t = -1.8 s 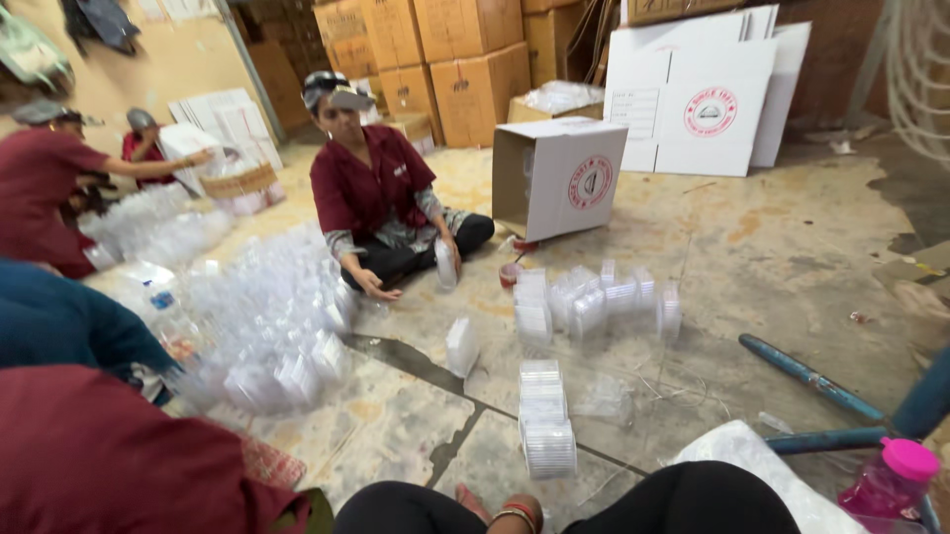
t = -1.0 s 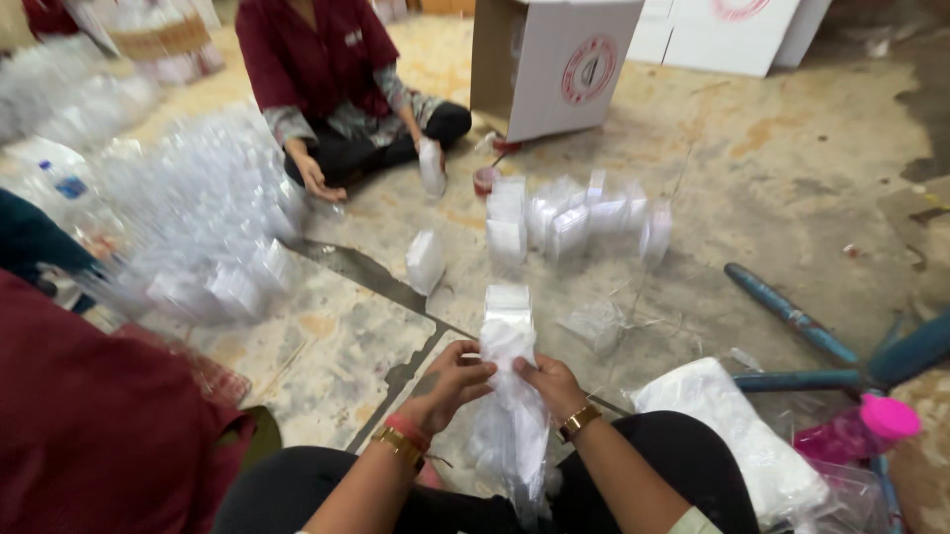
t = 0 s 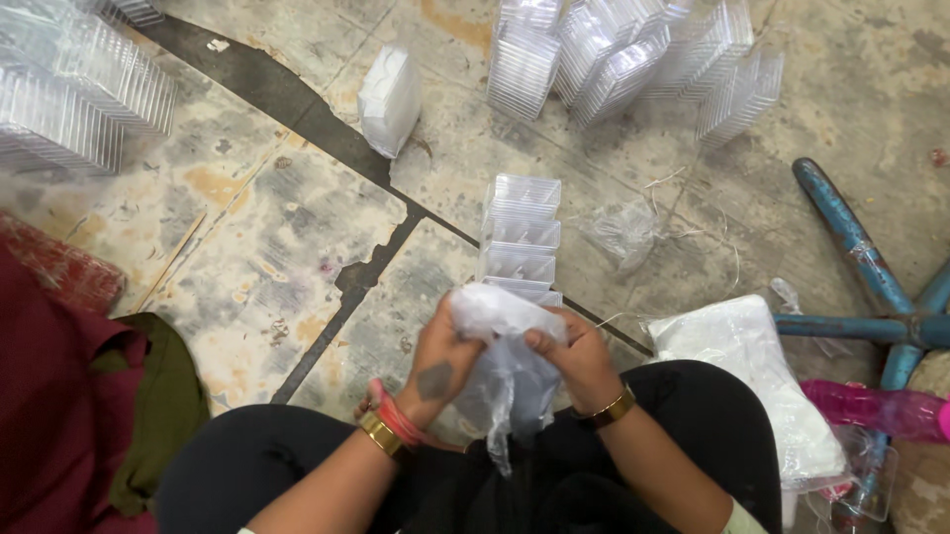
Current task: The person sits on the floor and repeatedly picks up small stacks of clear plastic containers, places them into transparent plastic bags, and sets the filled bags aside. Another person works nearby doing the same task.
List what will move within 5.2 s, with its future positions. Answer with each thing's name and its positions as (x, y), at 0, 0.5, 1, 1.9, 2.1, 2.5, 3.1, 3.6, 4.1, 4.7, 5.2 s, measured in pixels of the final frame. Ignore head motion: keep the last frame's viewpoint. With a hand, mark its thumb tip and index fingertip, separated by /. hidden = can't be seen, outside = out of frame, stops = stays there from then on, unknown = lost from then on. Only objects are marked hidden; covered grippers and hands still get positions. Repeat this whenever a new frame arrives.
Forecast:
bunch of clear plastic bags: (508, 356) (509, 343) (507, 334) (457, 364) (442, 359) (443, 371) (453, 377) (474, 357) (503, 314) (493, 371) (508, 390)
small bunch of clear plastic bags: hidden hidden hidden (234, 83) (256, 94) (273, 101) (301, 92) outside hidden hidden hidden
left hand: (499, 329)/(485, 290) (482, 320)/(461, 281) (455, 325)/(456, 307) (160, 41)/(142, 49) (182, 40)/(169, 49) (197, 40)/(180, 52) (201, 52)/(179, 59) (318, 209)/(324, 222) (408, 353)/(414, 346) (466, 319)/(457, 324) (435, 306)/(444, 313)
right hand: (535, 335)/(528, 314) (549, 310)/(540, 307) (567, 300)/(542, 295) (472, 341)/(471, 352) (462, 343)/(463, 353) (459, 349)/(463, 361) (467, 346)/(471, 361) (480, 312)/(494, 330) (532, 305)/(529, 293) (500, 320)/(492, 319) (495, 335)/(484, 327)

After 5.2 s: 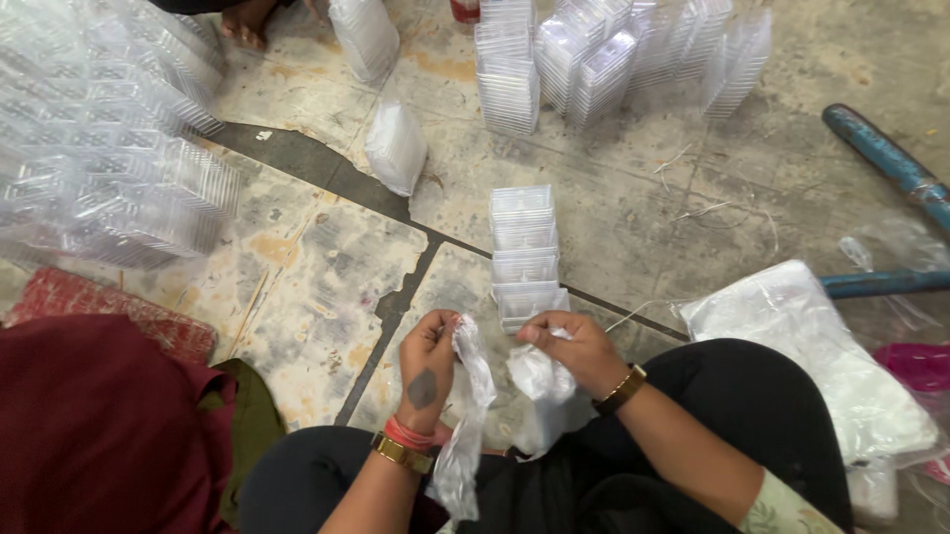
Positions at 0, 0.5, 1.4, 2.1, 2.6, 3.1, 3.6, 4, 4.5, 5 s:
bunch of clear plastic bags: (543, 393) (522, 404) (602, 391) (589, 368) (568, 376) (563, 375) (566, 378) (568, 378) (612, 331) (571, 330)
stack of clear plastic containers: (531, 306) (531, 306) (531, 306) (528, 320) (525, 316) (519, 315) (519, 316) (517, 315) (432, 310) (419, 187)
left hand: (463, 321)/(473, 327) (461, 322)/(479, 333) (502, 321)/(499, 316) (493, 306)/(488, 301) (467, 313)/(468, 313) (481, 329)/(468, 318) (487, 320)/(479, 312) (498, 337)/(495, 305) (441, 327)/(408, 295) (434, 206)/(379, 191)
right hand: (522, 341)/(513, 335) (538, 344)/(529, 346) (581, 311)/(585, 312) (567, 285)/(573, 285) (568, 301)/(568, 301) (567, 306)/(567, 304) (569, 306)/(567, 304) (569, 300)/(571, 296) (624, 224)/(617, 241) (574, 256)/(565, 261)

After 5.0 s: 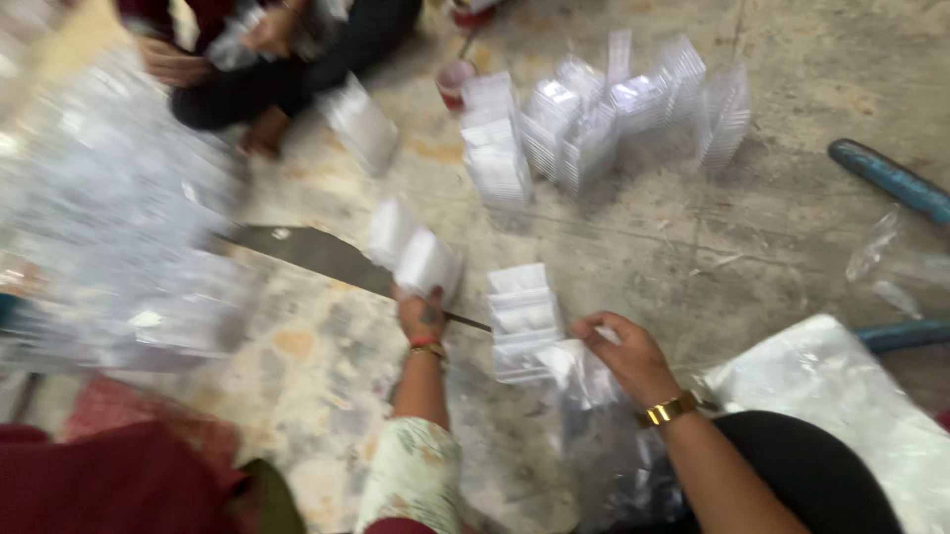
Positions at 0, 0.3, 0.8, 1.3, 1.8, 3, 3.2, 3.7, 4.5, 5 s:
bunch of clear plastic bags: (591, 403) (592, 407) (573, 466) (578, 470) (584, 465) (592, 341) (595, 344) (592, 366) (598, 392) (598, 399)
stack of clear plastic containers: (527, 353) (527, 353) (527, 353) (527, 353) (527, 353) hidden hidden hidden (538, 371) (529, 373)
left hand: (443, 280)/(390, 272) (470, 319)/(410, 295) (539, 395)/(518, 380) (532, 403)/(526, 390) (506, 389)/(523, 399) (529, 348)/(525, 327) (518, 334)/(511, 320) (507, 343)/(504, 320) (506, 352)/(502, 339) (501, 390)/(486, 356)
right hand: (583, 325)/(577, 328) (588, 333)/(588, 334) (553, 360)/(546, 353) (560, 367)/(552, 374) (575, 375)/(561, 377) (624, 324)/(616, 304) (618, 320)/(628, 314) (594, 324)/(603, 335) (562, 333)/(572, 328) (557, 339)/(565, 333)

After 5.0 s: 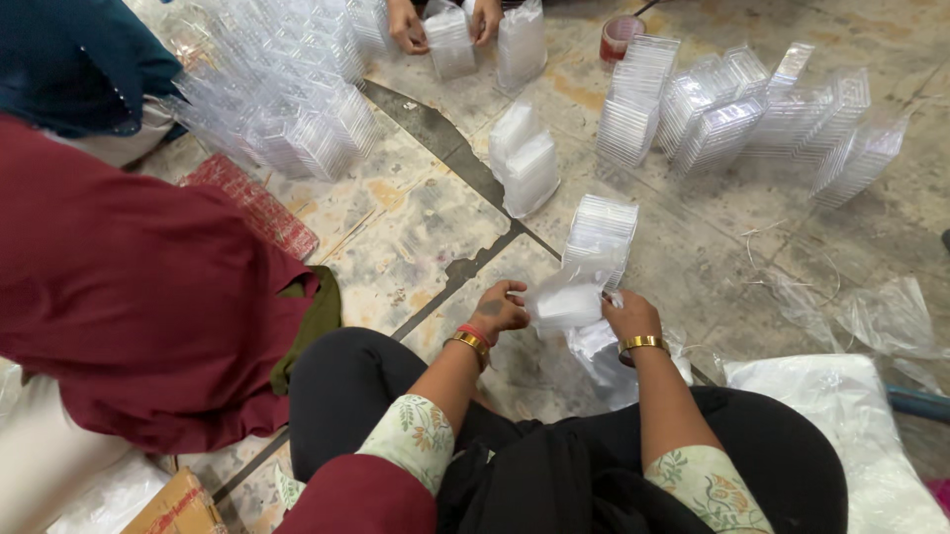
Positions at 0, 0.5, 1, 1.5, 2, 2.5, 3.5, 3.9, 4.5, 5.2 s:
bunch of clear plastic bags: (609, 363) (600, 365) (591, 374) (589, 368) (602, 370) (597, 372) (569, 330) (562, 353) (565, 374) (580, 390)
stack of clear plastic containers: (567, 306) (564, 306) (560, 308) (561, 307) (516, 220) (544, 168) stops
left hand: (532, 315)/(531, 284) (537, 304)/(540, 285) (531, 312)/(526, 299) (546, 333)/(544, 294) (501, 253)/(482, 238) (519, 228)/(497, 224) (547, 302)/(544, 278) (548, 308)/(547, 308) (521, 289)/(530, 306) (515, 276)/(526, 294)
right hand: (599, 298)/(607, 298) (598, 306)/(606, 309) (590, 314)/(602, 316) (588, 317)/(603, 318) (590, 318)/(603, 325) (602, 312)/(609, 319) (595, 283)/(595, 273) (576, 305)/(573, 307) (614, 305)/(597, 322) (595, 339)/(591, 351)

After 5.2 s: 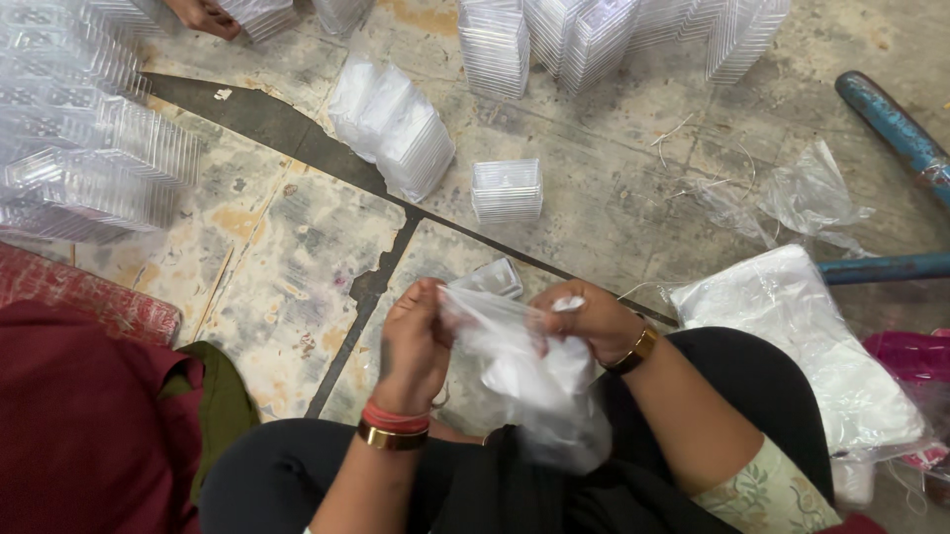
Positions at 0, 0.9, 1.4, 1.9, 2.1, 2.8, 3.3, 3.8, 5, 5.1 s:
bunch of clear plastic bags: (542, 386) (536, 338) (557, 333) (554, 320) (563, 307) (543, 322) (539, 284) (521, 322) (528, 363) (540, 362)
stack of clear plastic containers: (487, 282) (487, 282) (505, 286) (495, 297) (475, 275) (421, 151) (431, 141) stops
stack of clear plastic containers: (506, 191) (506, 191) (506, 191) (506, 191) (506, 191) (506, 191) (478, 245) hidden (486, 276) (486, 276)
left hand: (430, 283)/(450, 298) (443, 301)/(435, 293) (456, 282)/(451, 264) (484, 320)/(473, 261) (467, 290)/(435, 262) (435, 188)/(375, 169) (472, 250)/(463, 233) (487, 282)/(472, 262) (444, 272)/(461, 286) (428, 265)/(448, 282)
right hand: (539, 327)/(539, 335) (544, 258)/(540, 262) (532, 264)/(539, 259) (532, 265)/(544, 254) (550, 247)/(557, 237) (536, 243)/(535, 267) (553, 203)/(541, 224) (520, 249)/(513, 254) (547, 276)/(547, 303) (552, 274)/(550, 302)

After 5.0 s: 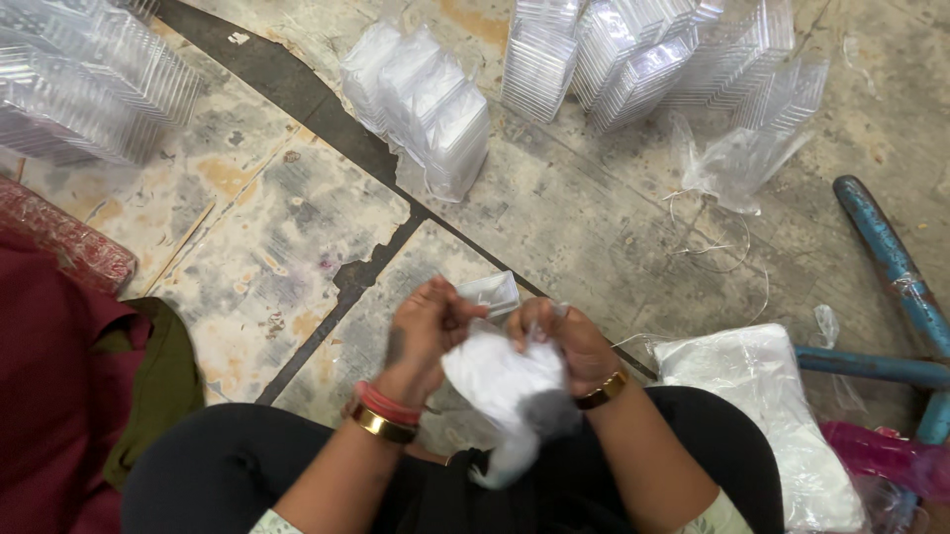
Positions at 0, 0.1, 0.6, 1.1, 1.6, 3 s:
bunch of clear plastic bags: (508, 389) (521, 390) (531, 389) (549, 401) (517, 333) (554, 332)
left hand: (439, 278)/(452, 296) (425, 268)/(440, 289) (444, 280)/(458, 293) (428, 279)/(436, 302) (453, 286)/(450, 267) (479, 308)/(460, 271)
right hand: (545, 305)/(538, 332) (552, 305)/(542, 331) (557, 308)/(539, 329) (566, 324)/(570, 338) (525, 281)/(523, 251) (565, 265)/(565, 255)

